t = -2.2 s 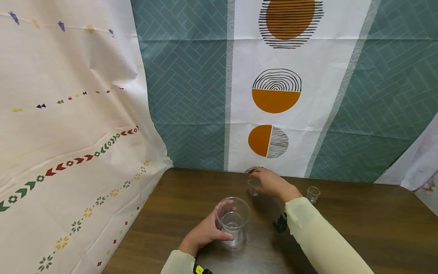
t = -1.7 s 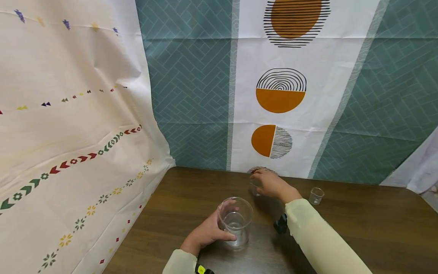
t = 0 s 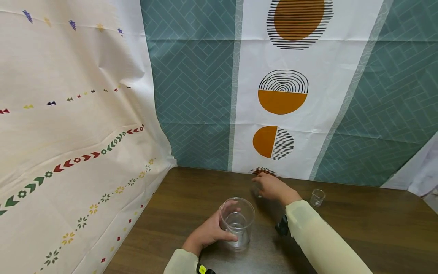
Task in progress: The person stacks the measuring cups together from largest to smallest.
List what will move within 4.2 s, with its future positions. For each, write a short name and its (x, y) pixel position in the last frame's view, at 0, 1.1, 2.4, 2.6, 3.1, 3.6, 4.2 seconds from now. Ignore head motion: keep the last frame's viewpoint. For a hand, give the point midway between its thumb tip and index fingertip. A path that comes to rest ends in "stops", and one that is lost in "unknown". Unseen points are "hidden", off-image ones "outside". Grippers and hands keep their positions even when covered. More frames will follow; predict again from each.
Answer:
small clear glass beaker: (257, 189) (260, 190) (258, 189) (257, 189) (255, 190) (252, 190) (247, 194)
right hand: (254, 188) (256, 188) (252, 186) (252, 186) (249, 186) (245, 185) (239, 188)

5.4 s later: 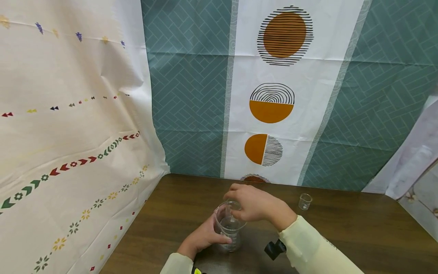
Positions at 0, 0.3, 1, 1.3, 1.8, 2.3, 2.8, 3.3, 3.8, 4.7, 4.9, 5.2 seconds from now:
small clear glass beaker: (234, 212) (232, 215) (229, 221) (229, 222) (229, 224) (229, 225) (228, 226) (228, 228) (228, 229) stops
right hand: (226, 207) (226, 211) (223, 217) (223, 219) (224, 221) (223, 224) (222, 225) stops

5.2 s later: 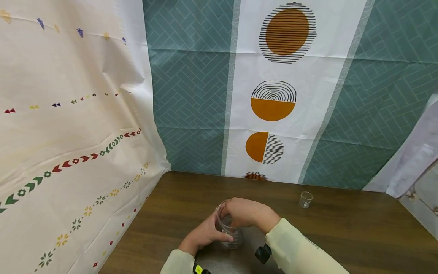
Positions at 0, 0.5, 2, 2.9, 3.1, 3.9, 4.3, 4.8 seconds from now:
right hand: (225, 226) (224, 226) (230, 222) (235, 217) (237, 216) (251, 208) (258, 205) (266, 201)

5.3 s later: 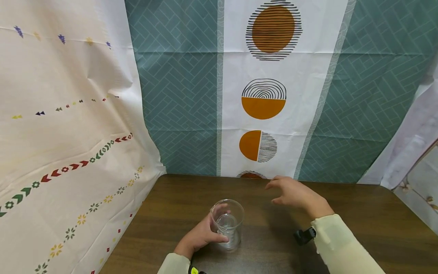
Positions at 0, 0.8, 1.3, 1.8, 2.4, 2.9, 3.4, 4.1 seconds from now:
right hand: (267, 196) (279, 193) (286, 193) (291, 194) (295, 194) stops

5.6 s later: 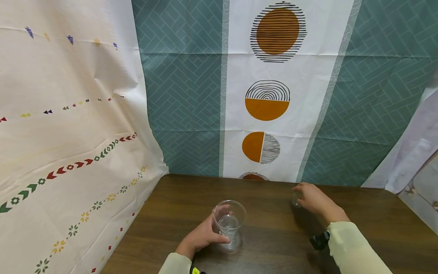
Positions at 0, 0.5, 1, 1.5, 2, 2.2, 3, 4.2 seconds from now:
tiny clear glass beaker: (297, 199) (293, 199) (289, 199) (285, 198) (280, 198) (277, 199) (267, 200) (250, 202)
right hand: (294, 197) (289, 196) (284, 196) (280, 196) (274, 195) (272, 195) (261, 196) (243, 198)

